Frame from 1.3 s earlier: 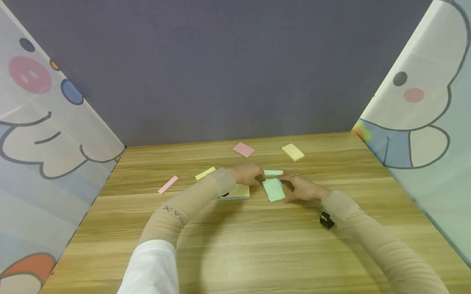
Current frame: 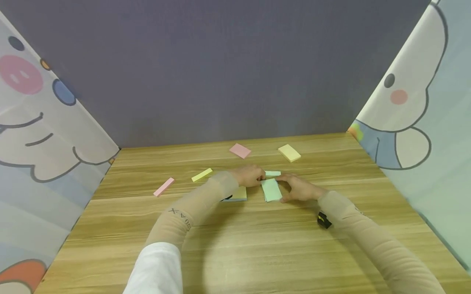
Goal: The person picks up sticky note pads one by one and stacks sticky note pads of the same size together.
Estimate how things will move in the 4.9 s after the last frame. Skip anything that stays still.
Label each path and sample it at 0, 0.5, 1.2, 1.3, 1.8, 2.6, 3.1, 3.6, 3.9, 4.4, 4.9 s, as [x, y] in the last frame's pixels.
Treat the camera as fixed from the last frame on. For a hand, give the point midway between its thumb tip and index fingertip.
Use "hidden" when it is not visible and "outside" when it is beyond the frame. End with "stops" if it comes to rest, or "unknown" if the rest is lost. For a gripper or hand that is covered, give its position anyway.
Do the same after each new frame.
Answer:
left hand: [263, 184] [263, 183] [258, 194] [259, 198] [262, 201] [262, 201] [261, 196] [260, 192] [260, 192] [260, 193] [255, 186]

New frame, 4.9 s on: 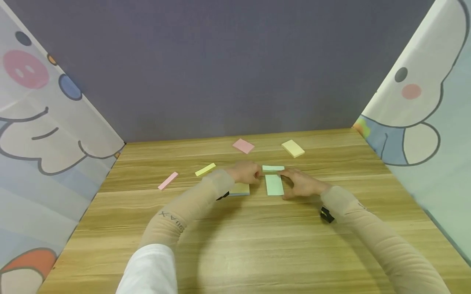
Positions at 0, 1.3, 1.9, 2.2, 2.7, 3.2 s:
left hand: [258, 182] [238, 164] [236, 159] [234, 153] [236, 147] unknown

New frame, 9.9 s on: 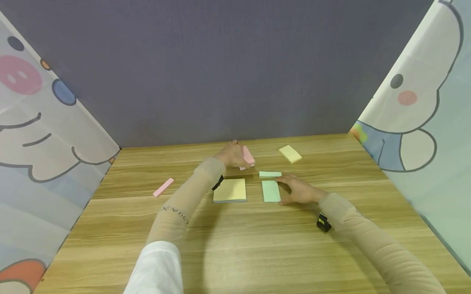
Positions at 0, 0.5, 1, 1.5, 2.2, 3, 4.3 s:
pink rectangular sticky note pad: [247, 157] [250, 156] [250, 157] [254, 159] [254, 161] [258, 164] [264, 174]
left hand: [247, 162] [249, 159] [249, 159] [254, 162] [254, 163] [258, 166] [266, 176]

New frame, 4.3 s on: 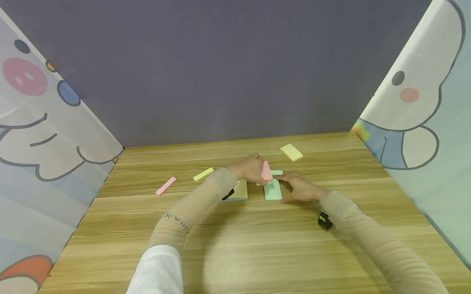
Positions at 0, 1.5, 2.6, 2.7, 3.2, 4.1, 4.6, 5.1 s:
pink rectangular sticky note pad: [265, 172] [272, 184] [275, 187] stops
left hand: [267, 174] [275, 186] [276, 190] [277, 190] stops

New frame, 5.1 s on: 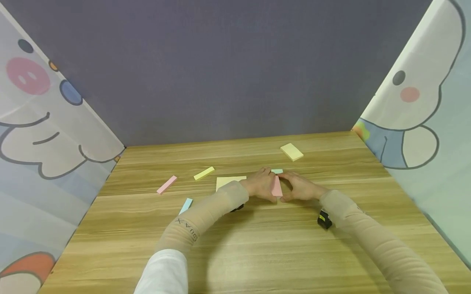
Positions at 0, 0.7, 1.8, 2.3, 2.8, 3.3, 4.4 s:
left hand: [276, 193] [277, 192] [270, 188] [268, 180] [268, 174] [270, 185] [269, 192]

